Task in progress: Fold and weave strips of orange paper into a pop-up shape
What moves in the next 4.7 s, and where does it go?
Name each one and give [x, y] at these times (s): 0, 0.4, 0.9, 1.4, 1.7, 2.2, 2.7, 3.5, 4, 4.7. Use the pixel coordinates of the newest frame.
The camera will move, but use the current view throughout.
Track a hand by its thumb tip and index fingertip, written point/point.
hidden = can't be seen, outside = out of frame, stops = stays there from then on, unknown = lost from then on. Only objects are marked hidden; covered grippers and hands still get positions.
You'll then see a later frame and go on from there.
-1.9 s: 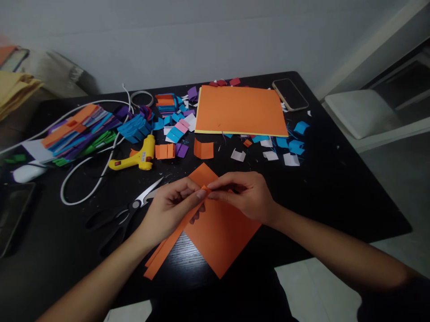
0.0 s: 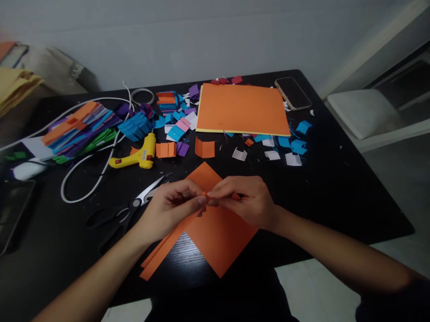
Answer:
folded orange paper strip: [175, 234] [175, 234] [176, 236] [180, 226] [182, 223] [188, 211] [202, 186] [203, 184] [203, 189] [203, 192]
single orange paper sheet: [218, 223] [218, 223] [218, 223] [218, 223] [218, 223] [218, 223] [218, 223] [209, 214] stops
left hand: [208, 197]/[206, 204] [207, 197]/[205, 203] [206, 193]/[204, 201] [208, 195]/[206, 203] [209, 199]/[207, 205] [208, 197]/[204, 204] [199, 187]/[195, 195] [196, 191]/[198, 189] [192, 197]/[199, 192] [192, 203]/[199, 196]
right hand: [210, 205]/[209, 201] [207, 206]/[210, 202] [209, 202]/[211, 205] [211, 195]/[214, 193] [207, 195]/[211, 195] [208, 196]/[212, 192] [220, 169]/[222, 173] [211, 190]/[208, 192] [211, 192]/[208, 197] [216, 192]/[210, 193]

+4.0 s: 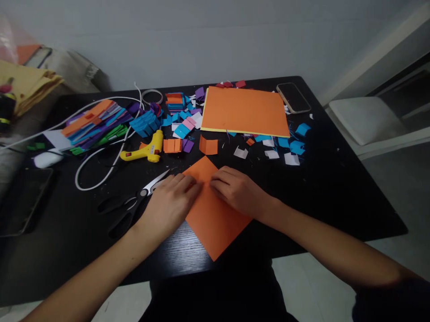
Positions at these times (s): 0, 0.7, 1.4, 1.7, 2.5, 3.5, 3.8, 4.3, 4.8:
left hand: [195, 189]/[201, 186] [195, 195]/[201, 189] [189, 209]/[201, 190] [181, 206]/[192, 193] [199, 205]/[201, 185] [186, 213]/[167, 190] [186, 213]/[168, 190] [220, 210]/[211, 184] [209, 213]/[195, 189]
right hand: [213, 186]/[210, 191] [218, 187]/[211, 187] [215, 196]/[203, 182] [216, 196]/[203, 182] [233, 191]/[224, 177] [235, 194]/[218, 179] [235, 194]/[224, 179] [236, 195]/[224, 180] [231, 193]/[224, 179]

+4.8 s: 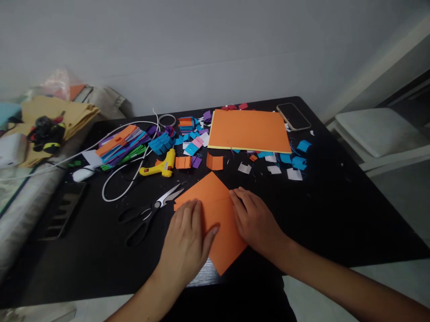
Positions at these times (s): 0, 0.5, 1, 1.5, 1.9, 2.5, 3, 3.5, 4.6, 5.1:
folded orange paper strip: [210, 200] [205, 200] [205, 200] [206, 199] [205, 199] [214, 198] [215, 194] [217, 199] [214, 219] [196, 189]
left hand: [216, 225]/[203, 201] [199, 230]/[184, 206] [200, 230]/[183, 207] [200, 230]/[183, 207] [196, 211]/[187, 207] [213, 200]/[212, 199] [209, 199]/[205, 200] [218, 201]/[216, 200] [211, 216]/[220, 212] [197, 190]/[197, 193]
right hand: [237, 207]/[230, 192] [230, 208]/[223, 193] [212, 218]/[208, 201] [239, 207]/[235, 192] [237, 196]/[232, 187] [232, 193]/[227, 196] [225, 191]/[227, 184] [221, 186]/[224, 190] [231, 184]/[228, 164] [221, 205]/[212, 194]

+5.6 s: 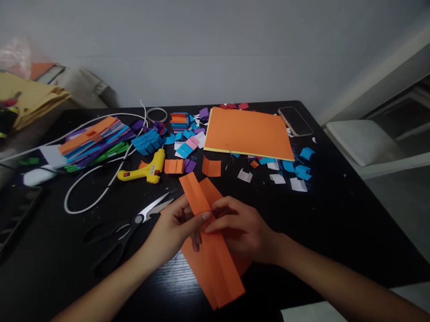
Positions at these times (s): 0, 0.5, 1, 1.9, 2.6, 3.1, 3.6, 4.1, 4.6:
folded orange paper strip: [210, 235] [216, 218] [211, 220] [216, 233] [219, 232] [222, 230] [228, 228] [225, 232] [217, 221]
left hand: [212, 212]/[208, 213] [211, 224]/[208, 246] [205, 216]/[204, 214] [207, 216]/[208, 210] [208, 220]/[210, 215] [207, 223]/[210, 217] [207, 223]/[215, 206] [210, 219]/[212, 221] [205, 215]/[207, 218]
right hand: [214, 241]/[205, 234] [211, 236]/[212, 226] [210, 239]/[218, 218] [216, 217]/[214, 211] [218, 217]/[215, 211] [220, 218]/[216, 213] [220, 210]/[219, 203] [218, 220]/[214, 215] [218, 221]/[215, 216]

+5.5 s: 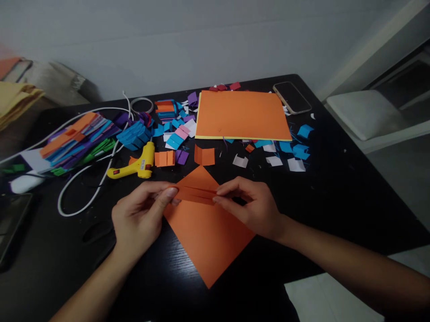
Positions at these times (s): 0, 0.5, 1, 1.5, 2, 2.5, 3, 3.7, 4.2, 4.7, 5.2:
folded orange paper strip: [196, 194] [196, 191] [199, 190] [200, 185] [202, 184] [204, 184] [204, 185] [214, 205] [210, 233] [210, 244] [214, 238]
left hand: [174, 189]/[173, 188] [177, 186]/[174, 186] [184, 188]/[184, 194] [184, 187]/[182, 194] [185, 189]/[183, 196] [186, 189]/[185, 196] [187, 190]/[185, 196] [209, 222]/[206, 227] [206, 211]/[199, 226] [209, 214]/[204, 226] [205, 209]/[202, 220]
right hand: [214, 199]/[218, 197] [215, 196]/[222, 182] [218, 186]/[224, 182] [222, 189]/[220, 181] [227, 184]/[222, 179] [222, 179]/[224, 193] [224, 176]/[224, 184] [223, 179]/[224, 185] [210, 211]/[216, 210] [213, 218]/[217, 220] [208, 213]/[214, 213]

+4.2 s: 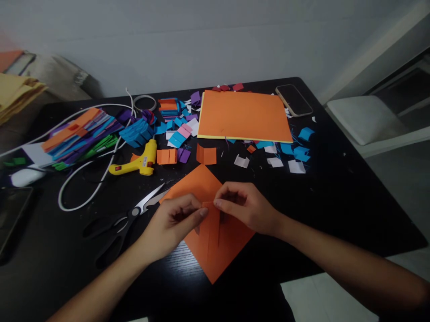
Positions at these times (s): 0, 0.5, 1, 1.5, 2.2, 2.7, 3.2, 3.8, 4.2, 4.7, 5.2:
folded orange paper strip: [210, 231] [210, 242] [215, 236] [213, 236] [213, 214] [207, 213] [206, 211] [208, 218] [207, 221] [207, 219] [200, 225]
left hand: [208, 209]/[200, 224] [210, 213]/[205, 225] [206, 207]/[203, 218] [205, 207]/[205, 216] [195, 197]/[196, 199] [200, 203]/[204, 191] [198, 201]/[205, 199] [202, 206]/[208, 200] [203, 206]/[208, 200] [200, 207]/[209, 203] [200, 207]/[203, 210]
right hand: [211, 210]/[217, 208] [214, 217]/[218, 218] [209, 212]/[215, 212] [211, 210]/[215, 215] [216, 190]/[219, 194] [216, 196]/[211, 185] [216, 199]/[210, 181] [213, 206]/[208, 187] [216, 204]/[209, 188] [214, 207]/[209, 189] [212, 206]/[208, 195]

